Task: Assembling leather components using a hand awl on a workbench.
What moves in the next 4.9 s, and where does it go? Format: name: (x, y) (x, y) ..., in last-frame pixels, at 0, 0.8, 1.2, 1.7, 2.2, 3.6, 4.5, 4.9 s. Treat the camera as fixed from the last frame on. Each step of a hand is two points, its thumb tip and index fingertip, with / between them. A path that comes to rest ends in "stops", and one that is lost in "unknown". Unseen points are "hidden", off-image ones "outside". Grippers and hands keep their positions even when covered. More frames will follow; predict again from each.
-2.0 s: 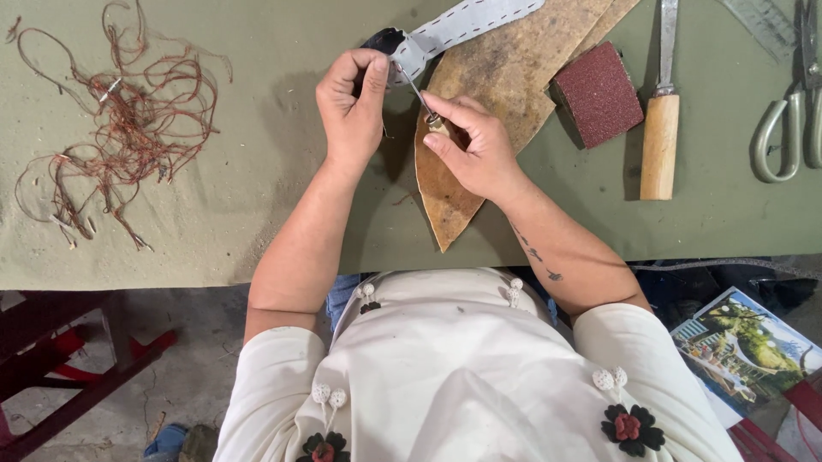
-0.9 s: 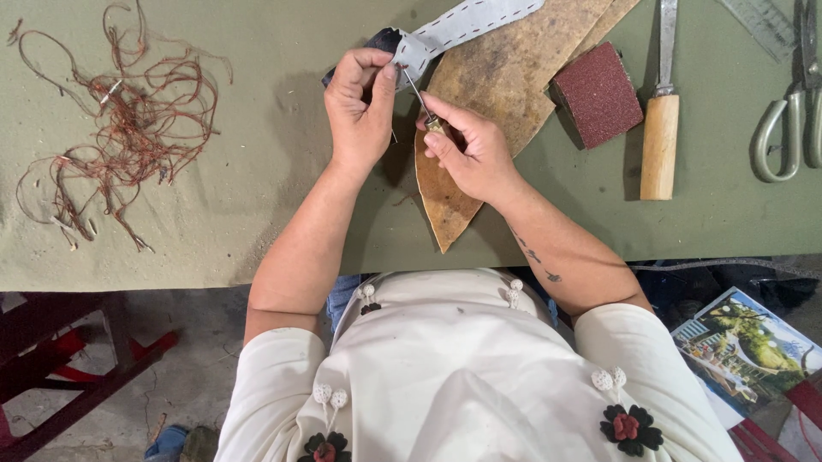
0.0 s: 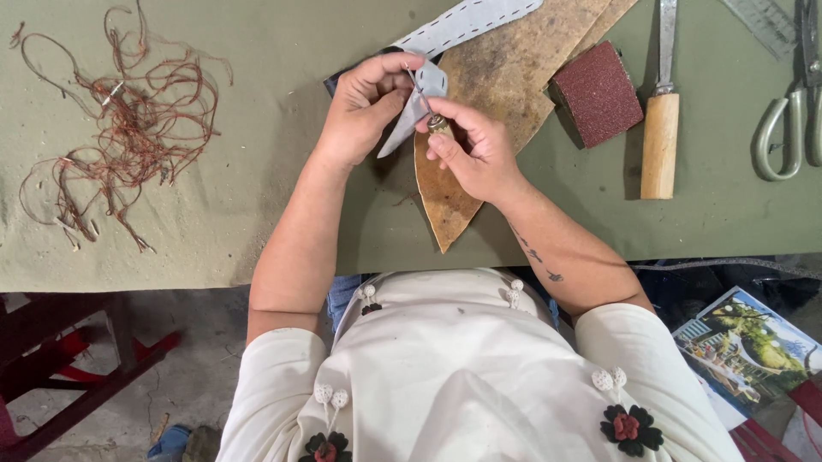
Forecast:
wooden-handled awl: (437, 123) (446, 113) (453, 109) (467, 99) (552, 58) (479, 118) (505, 100) (535, 90)
black and white stitched leather strap: (417, 45) (411, 49) (400, 52) (410, 49) (397, 60) (391, 69) (293, 94) (304, 97)
left hand: (410, 89)/(424, 65) (408, 74)/(410, 83) (410, 87)/(421, 80) (373, 72)/(395, 59) (353, 69)/(374, 53) (409, 103)/(406, 113) (404, 76)/(394, 53) (437, 113)/(437, 116)
right hand: (432, 137)/(426, 100) (439, 125)/(437, 88) (446, 121)/(444, 85) (459, 108)/(461, 70) (549, 58)/(563, 18) (449, 121)/(456, 122) (468, 92)/(473, 86) (504, 71)/(509, 61)

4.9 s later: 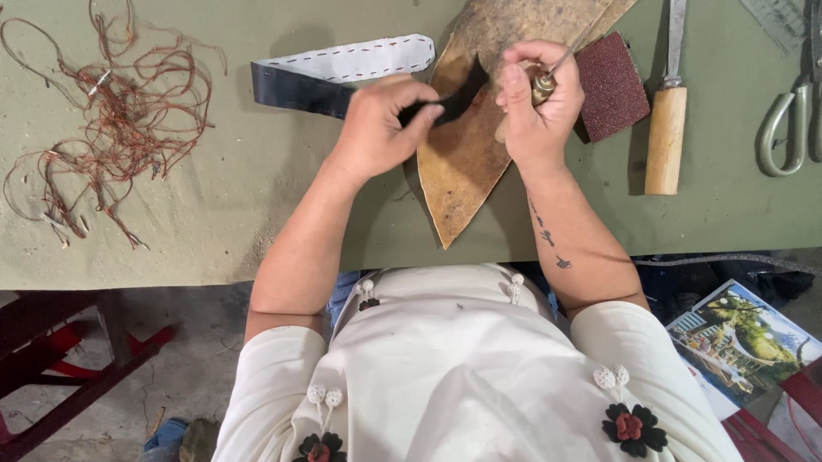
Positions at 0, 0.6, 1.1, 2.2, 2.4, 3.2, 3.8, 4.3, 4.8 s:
wooden-handled awl: (543, 85) (443, 115) (438, 123) (437, 123) (438, 122) (440, 121) (446, 111) (445, 116) (438, 117)
black and white stitched leather strap: (302, 90) (277, 100) (276, 101) (288, 104) (290, 106) (292, 100) (290, 97) (296, 118) (291, 120)
left hand: (440, 107)/(440, 111) (376, 75)/(397, 62) (379, 78)/(401, 64) (399, 71)/(406, 77) (399, 69)/(408, 74) (408, 75)/(414, 75) (404, 74)/(411, 75) (421, 82)/(422, 87) (402, 65)/(411, 72)
right hand: (511, 65)/(517, 54) (434, 127)/(427, 79) (430, 134)/(417, 95) (430, 135)/(418, 93) (430, 135)/(422, 92) (429, 132)/(423, 89) (436, 124)/(440, 87) (429, 127)/(429, 92) (428, 129)/(425, 92)

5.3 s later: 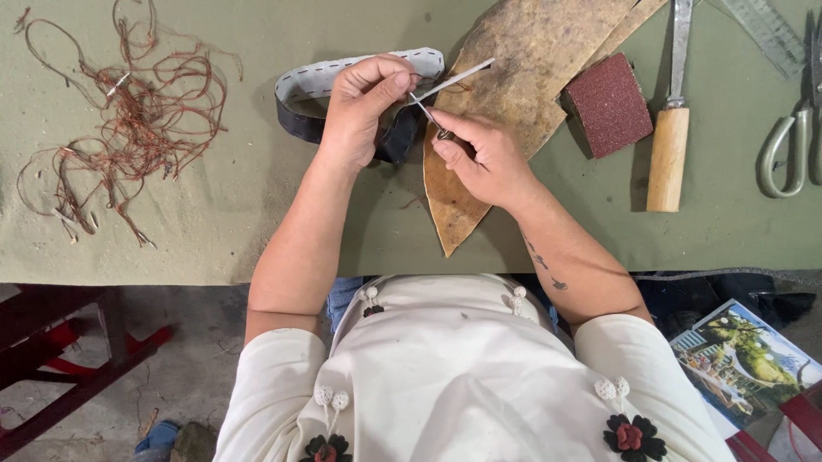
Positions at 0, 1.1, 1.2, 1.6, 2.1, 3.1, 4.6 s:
wooden-handled awl: (443, 132) (452, 134) (452, 134) (454, 135) (447, 134) (445, 127) (509, 113)
black and white stitched leather strap: (302, 124) (312, 116) (313, 116) (313, 117) (314, 119) (307, 120) (322, 120)
left hand: (409, 75)/(409, 88) (432, 116)/(419, 50) (435, 113)/(432, 65) (431, 98)/(434, 99) (415, 88)/(417, 109) (400, 73)/(400, 87) (444, 108)/(440, 116)
right hand: (438, 142)/(430, 111) (448, 143)/(435, 119) (449, 144)/(438, 118) (451, 146)/(439, 119) (442, 147)/(436, 115) (436, 137)/(435, 101) (478, 109)/(485, 104)

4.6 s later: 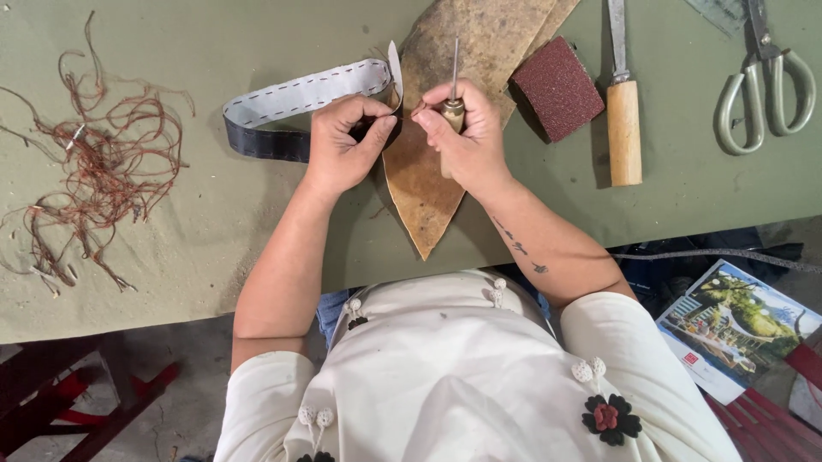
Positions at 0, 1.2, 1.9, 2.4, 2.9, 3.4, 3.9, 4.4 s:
wooden-handled awl: (452, 110) (458, 109) (452, 116) (465, 105) (470, 100) (464, 113) (469, 106) (498, 88)
black and white stitched leather strap: (271, 144) (269, 148) (266, 150) (265, 149) (270, 149) (269, 152) (257, 153) (234, 140)
left hand: (391, 115)/(388, 123) (396, 118)/(394, 124) (385, 108)/(383, 113) (394, 115)/(389, 119) (403, 127)/(402, 127) (402, 127)/(404, 122) (365, 95)/(370, 88) (314, 71)/(325, 66)
right hand: (421, 111)/(427, 105) (423, 111)/(428, 89) (409, 126)/(417, 97) (429, 109)/(436, 86) (450, 111)/(456, 89) (450, 126)/(442, 97) (455, 115)/(438, 87) (480, 59)/(480, 47)

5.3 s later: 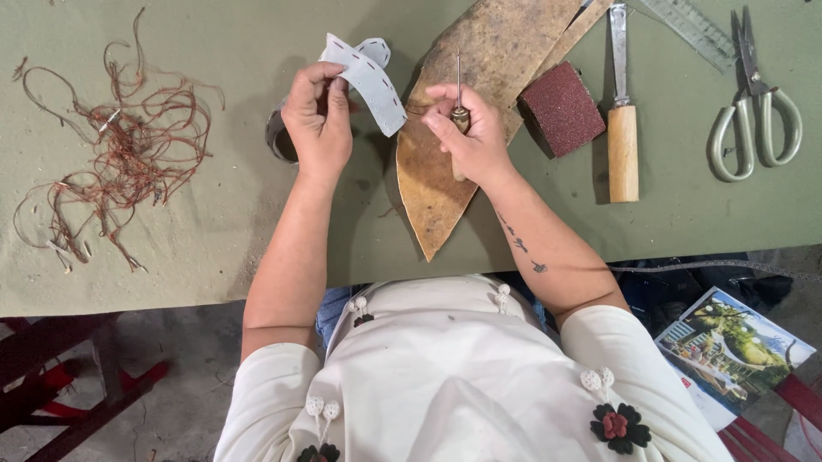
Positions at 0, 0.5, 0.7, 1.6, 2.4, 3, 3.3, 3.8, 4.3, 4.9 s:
wooden-handled awl: (460, 115) (456, 134) (453, 135) (484, 114) (491, 162) (431, 142) stops
black and white stitched leather strap: (349, 71) (400, 87) (401, 88) (451, 89) (480, 66) (512, 64) (511, 65) (521, 72) (506, 71) (502, 74)
left hand: (338, 79)/(340, 75) (393, 118)/(399, 124) (396, 117)/(392, 132) (438, 130)/(438, 98) (399, 106)/(407, 92) (395, 98)/(404, 95) (394, 96)/(405, 93) (398, 97)/(404, 98) (400, 96)/(405, 91) (401, 100)/(405, 90)
right hand: (429, 115)/(429, 95) (459, 99)/(424, 82) (428, 130)/(416, 106) (464, 75)/(480, 23) (477, 157)/(488, 112) (420, 148)/(418, 104) stops

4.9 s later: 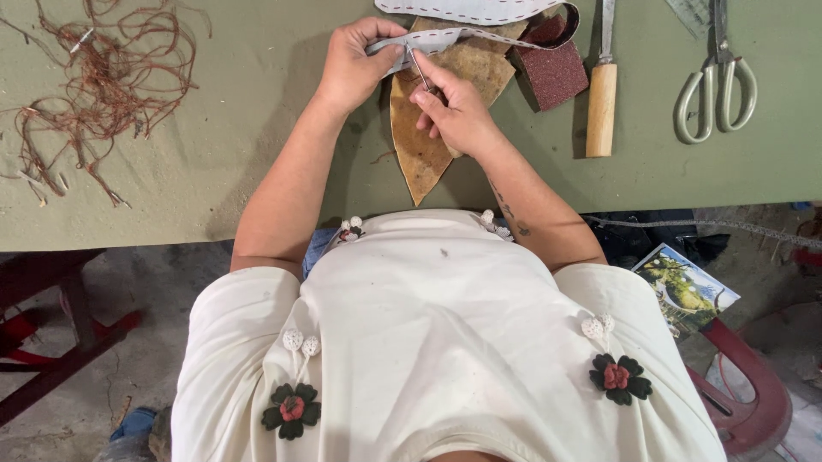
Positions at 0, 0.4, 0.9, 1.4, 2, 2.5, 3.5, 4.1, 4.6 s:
black and white stitched leather strap: (501, 28) (502, 25) (512, 28) (512, 37) (508, 45) (499, 46) stops
left hand: (401, 47)/(406, 37) (402, 47)/(397, 48) (406, 57)/(405, 68) (395, 37)/(405, 44) (395, 69)/(399, 78) (273, 88)/(281, 88) (407, 56)/(414, 61) (401, 38)/(406, 46) (395, 61)/(398, 72)
right hand: (419, 94)/(416, 53) (419, 100)/(414, 55) (421, 102)/(421, 63) (427, 103)/(429, 64) (427, 103)/(428, 65) (426, 104)/(428, 65) (424, 103)/(425, 63) (423, 104)/(423, 66) (425, 102)/(437, 51)

